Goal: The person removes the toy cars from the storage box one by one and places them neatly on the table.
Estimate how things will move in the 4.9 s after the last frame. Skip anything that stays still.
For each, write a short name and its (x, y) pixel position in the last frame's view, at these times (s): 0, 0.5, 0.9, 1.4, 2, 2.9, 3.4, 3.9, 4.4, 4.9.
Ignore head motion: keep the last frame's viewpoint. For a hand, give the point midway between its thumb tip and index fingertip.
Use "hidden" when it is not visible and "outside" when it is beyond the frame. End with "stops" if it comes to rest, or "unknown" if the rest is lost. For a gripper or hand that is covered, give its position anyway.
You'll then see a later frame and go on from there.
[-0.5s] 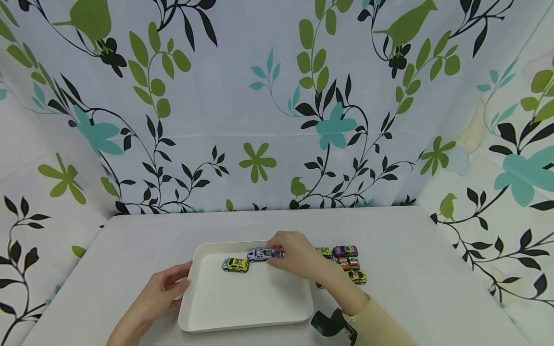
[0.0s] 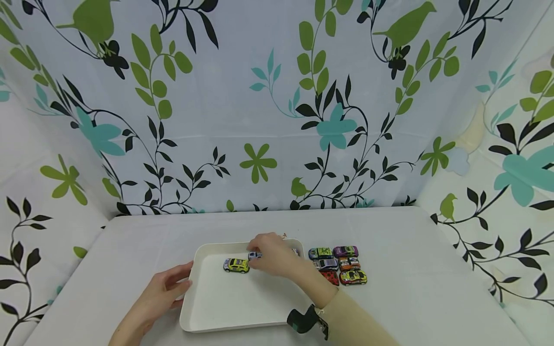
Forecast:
yellow and silver toy car: (236, 265) (236, 265) (236, 266) (236, 266) (241, 268) (255, 266) (267, 267) (282, 265) (297, 260) (316, 250)
right hand: (243, 257) (237, 266) (235, 267) (236, 267) (240, 269) (255, 266) (266, 266) (281, 265) (295, 260) (316, 250)

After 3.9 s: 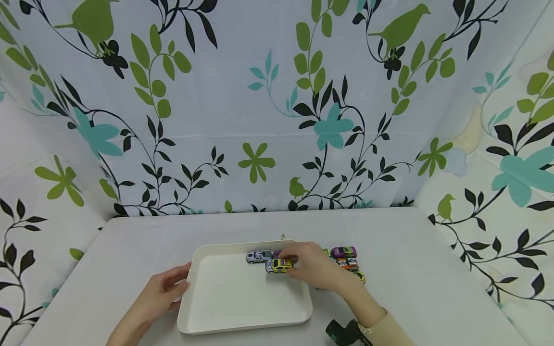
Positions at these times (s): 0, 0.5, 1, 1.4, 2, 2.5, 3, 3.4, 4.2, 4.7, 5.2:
yellow and silver toy car: (280, 265) (295, 260) (314, 250) (329, 245) (348, 244) (362, 243) (370, 245) (370, 247) stops
right hand: (278, 265) (293, 260) (314, 250) (328, 246) (348, 244) (363, 243) (369, 244) stops

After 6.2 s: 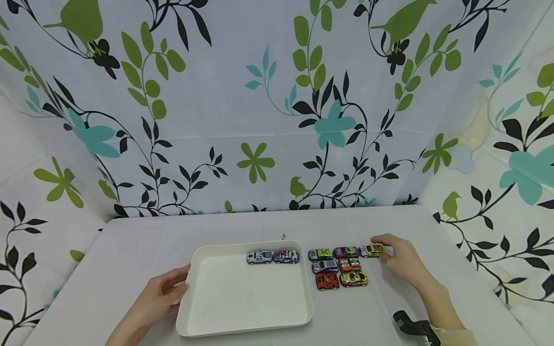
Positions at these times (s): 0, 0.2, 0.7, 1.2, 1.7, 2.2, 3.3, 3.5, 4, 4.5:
right hand: (371, 246) (369, 245) (359, 243) (339, 247) (312, 246) (283, 251) (277, 255) stops

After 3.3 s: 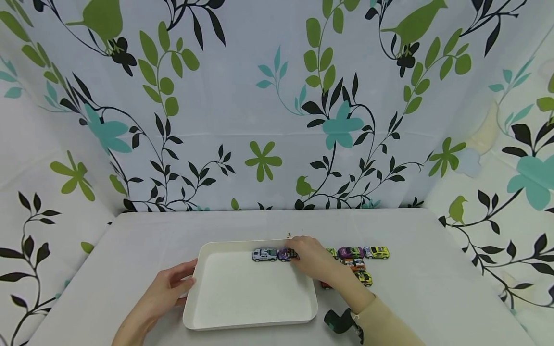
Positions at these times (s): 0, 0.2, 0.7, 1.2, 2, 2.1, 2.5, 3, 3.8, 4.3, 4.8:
purple and white toy car: (290, 254) (290, 254) (289, 255) (291, 256) (299, 252) (303, 252) (319, 252) (342, 253) (372, 256) (378, 261) (377, 265)
right hand: (282, 253) (283, 252) (284, 252) (284, 253) (295, 251) (298, 251) (314, 251) (336, 253) (366, 256) (373, 260) (374, 262)

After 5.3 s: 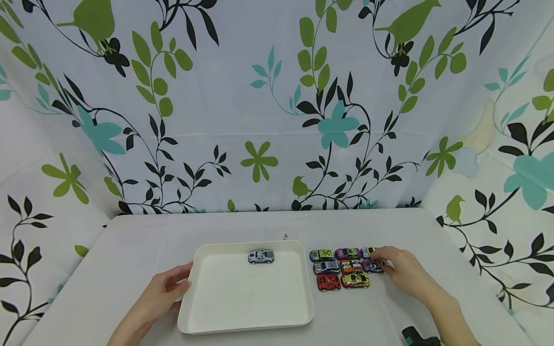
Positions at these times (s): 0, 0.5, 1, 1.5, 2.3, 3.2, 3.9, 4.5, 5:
right hand: (372, 262) (369, 261) (357, 259) (321, 256) (273, 251) (261, 259) (263, 260) (265, 261) (270, 260)

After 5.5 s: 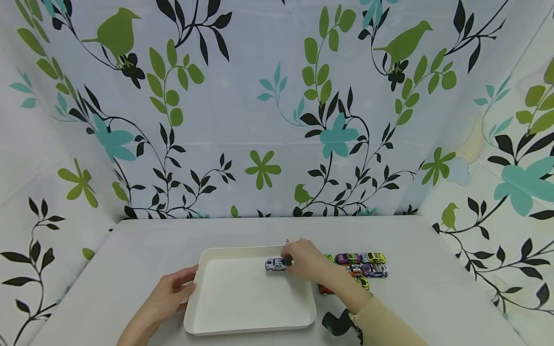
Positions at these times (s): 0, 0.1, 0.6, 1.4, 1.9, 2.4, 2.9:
white and grey toy car: (278, 263) (280, 264) (294, 263) (343, 268) (366, 272) (380, 279) hidden
right hand: (280, 264) (282, 264) (297, 263) (344, 267) (368, 274) (381, 281) unknown

